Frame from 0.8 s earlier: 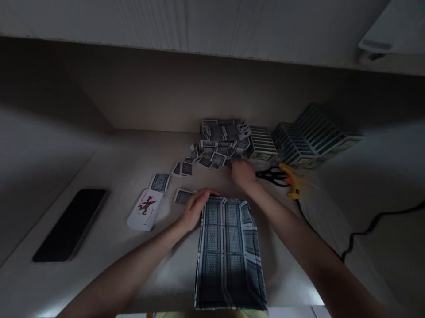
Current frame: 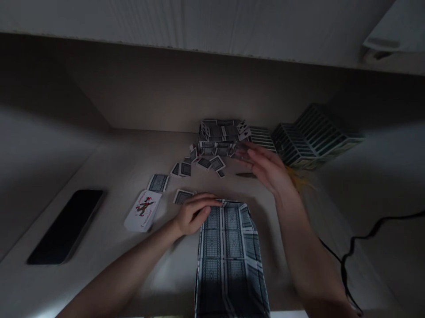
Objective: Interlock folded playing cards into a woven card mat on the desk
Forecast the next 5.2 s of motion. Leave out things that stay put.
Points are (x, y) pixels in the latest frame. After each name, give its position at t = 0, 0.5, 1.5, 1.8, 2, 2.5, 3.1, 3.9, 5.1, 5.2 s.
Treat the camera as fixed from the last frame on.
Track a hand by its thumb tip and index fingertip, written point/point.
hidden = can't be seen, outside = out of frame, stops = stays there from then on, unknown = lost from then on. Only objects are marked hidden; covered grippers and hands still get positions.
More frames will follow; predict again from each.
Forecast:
woven playing-card tray: (230, 257) (229, 230) (230, 230) (230, 231) (230, 230) (229, 232) (229, 233) (229, 232) (232, 232) (233, 232)
folded blue-backed card: (240, 152) (240, 166) hidden hidden hidden hidden hidden hidden hidden hidden
left hand: (209, 209)/(221, 206) (200, 193)/(210, 192) (203, 191)/(211, 192) (204, 191)/(212, 192) (204, 191)/(213, 191) (203, 189)/(210, 187) (203, 189)/(210, 188) (206, 190)/(212, 187) (211, 193)/(216, 185) (211, 192)/(217, 186)
right hand: (250, 154)/(243, 147) (238, 167)/(239, 170) (227, 181)/(227, 183) (225, 182)/(225, 185) (225, 183)/(225, 186) (226, 185)/(226, 188) (226, 184)/(224, 185) (224, 185)/(219, 186) (233, 182)/(228, 185) (234, 182)/(229, 185)

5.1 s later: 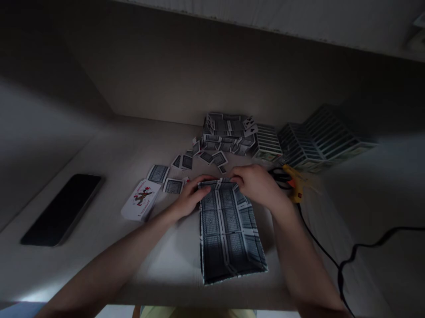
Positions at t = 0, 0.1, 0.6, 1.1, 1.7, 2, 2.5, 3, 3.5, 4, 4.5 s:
woven playing-card tray: (230, 229) (231, 229) (232, 230) (231, 233) (231, 234) (229, 234) (231, 235) (231, 240) (238, 239) (240, 222) (240, 222)
left hand: (211, 188)/(217, 180) (211, 187)/(217, 181) (210, 186)/(218, 183) (211, 186)/(218, 183) (211, 186)/(217, 185) (210, 183)/(217, 184) (211, 184)/(221, 185) (205, 182)/(216, 186) (196, 175)/(209, 177) (214, 192)/(216, 180) (213, 189)/(214, 179)
right hand: (235, 179)/(229, 181) (235, 178)/(230, 181) (235, 184)/(234, 187) (237, 183)/(233, 188) (233, 183)/(230, 187) (243, 175)/(237, 177) (240, 186)/(237, 189) (250, 170)/(250, 177) (243, 199)/(250, 208) (229, 184)/(229, 188) (231, 188)/(226, 188)

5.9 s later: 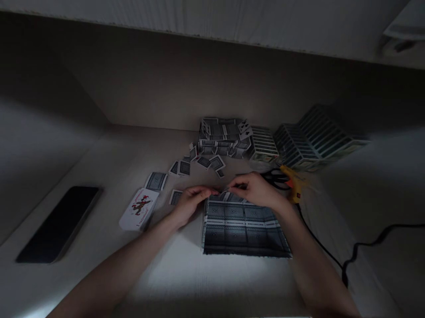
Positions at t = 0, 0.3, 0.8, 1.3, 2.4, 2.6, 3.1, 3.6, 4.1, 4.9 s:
left hand: (212, 192)/(215, 193) (212, 202)/(208, 189) (209, 194)/(209, 192) (209, 192)/(209, 193) (162, 177)/(178, 182) (169, 173)/(174, 176) (187, 184)/(181, 185) (188, 183)/(189, 178) (201, 196)/(204, 195) (160, 193)/(161, 191)
right hand: (231, 190)/(226, 191) (233, 191)/(229, 193) (222, 197)/(217, 198) (219, 197)/(218, 198) (221, 191)/(219, 193) (221, 190)/(219, 192) (221, 191)/(220, 190) (280, 159)/(274, 155) (266, 170)/(261, 153) (231, 201)/(221, 189)

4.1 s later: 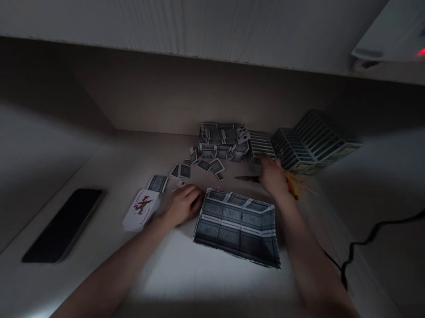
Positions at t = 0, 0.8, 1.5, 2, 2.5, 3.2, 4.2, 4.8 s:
joker playing card: (142, 208) (141, 210) (185, 190) (236, 180) (243, 163) (252, 161) (247, 163) (246, 165)
left hand: (201, 198)/(203, 197) (162, 195)/(162, 193) (189, 163)/(192, 156) (232, 153)/(231, 142) (246, 183)/(243, 163) (242, 169)/(235, 169) (240, 166)/(235, 160) (241, 168)/(235, 163)
right hand: (264, 172)/(259, 156) (229, 201)/(219, 190) (228, 187)/(222, 168) (218, 200)/(227, 159) (234, 183)/(234, 172) (239, 178)/(237, 171) (243, 173)/(240, 167) (242, 175)/(243, 170)

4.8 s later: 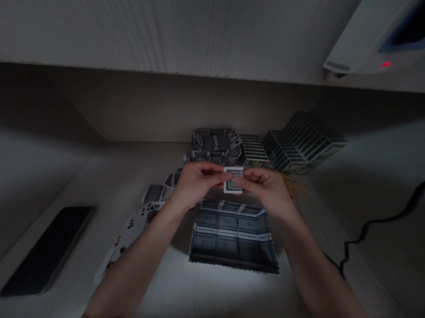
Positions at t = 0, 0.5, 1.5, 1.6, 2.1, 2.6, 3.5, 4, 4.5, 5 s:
left hand: (233, 175)/(227, 170) (234, 177)/(227, 172) (236, 178)/(229, 174) (236, 178)/(229, 174) (235, 175)/(229, 176) (235, 172)/(228, 187) (237, 175)/(230, 188) (239, 175)/(232, 190) (237, 174)/(229, 191) (234, 172)/(226, 188)
right hand: (235, 182)/(235, 177) (234, 182)/(236, 178) (241, 172)/(242, 177) (241, 172)/(242, 178) (241, 173)/(243, 180) (243, 171)/(243, 178) (244, 170)/(244, 188) (246, 171)/(246, 190) (244, 172)/(244, 191) (243, 173)/(242, 198)

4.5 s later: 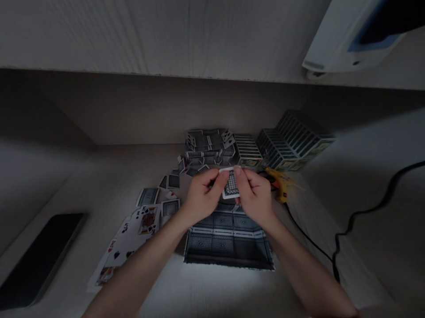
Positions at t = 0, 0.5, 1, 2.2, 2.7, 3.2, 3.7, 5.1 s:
joker playing card: (230, 183) (228, 180) (228, 180) (215, 175) (222, 172) (219, 175) (221, 173) (203, 200)
left hand: (228, 174)/(221, 191) (225, 172)/(219, 188) (224, 173)/(214, 189) (215, 170)/(210, 184) (225, 194)/(223, 160) (225, 195)/(224, 164) (216, 188)/(213, 162) (199, 207)/(202, 198)
right hand: (236, 171)/(236, 190) (234, 172)/(235, 197) (230, 173)/(236, 194) (221, 180)/(220, 189) (229, 171)/(224, 174) (220, 181)/(218, 170) (227, 183)/(224, 167) (211, 201)/(207, 202)

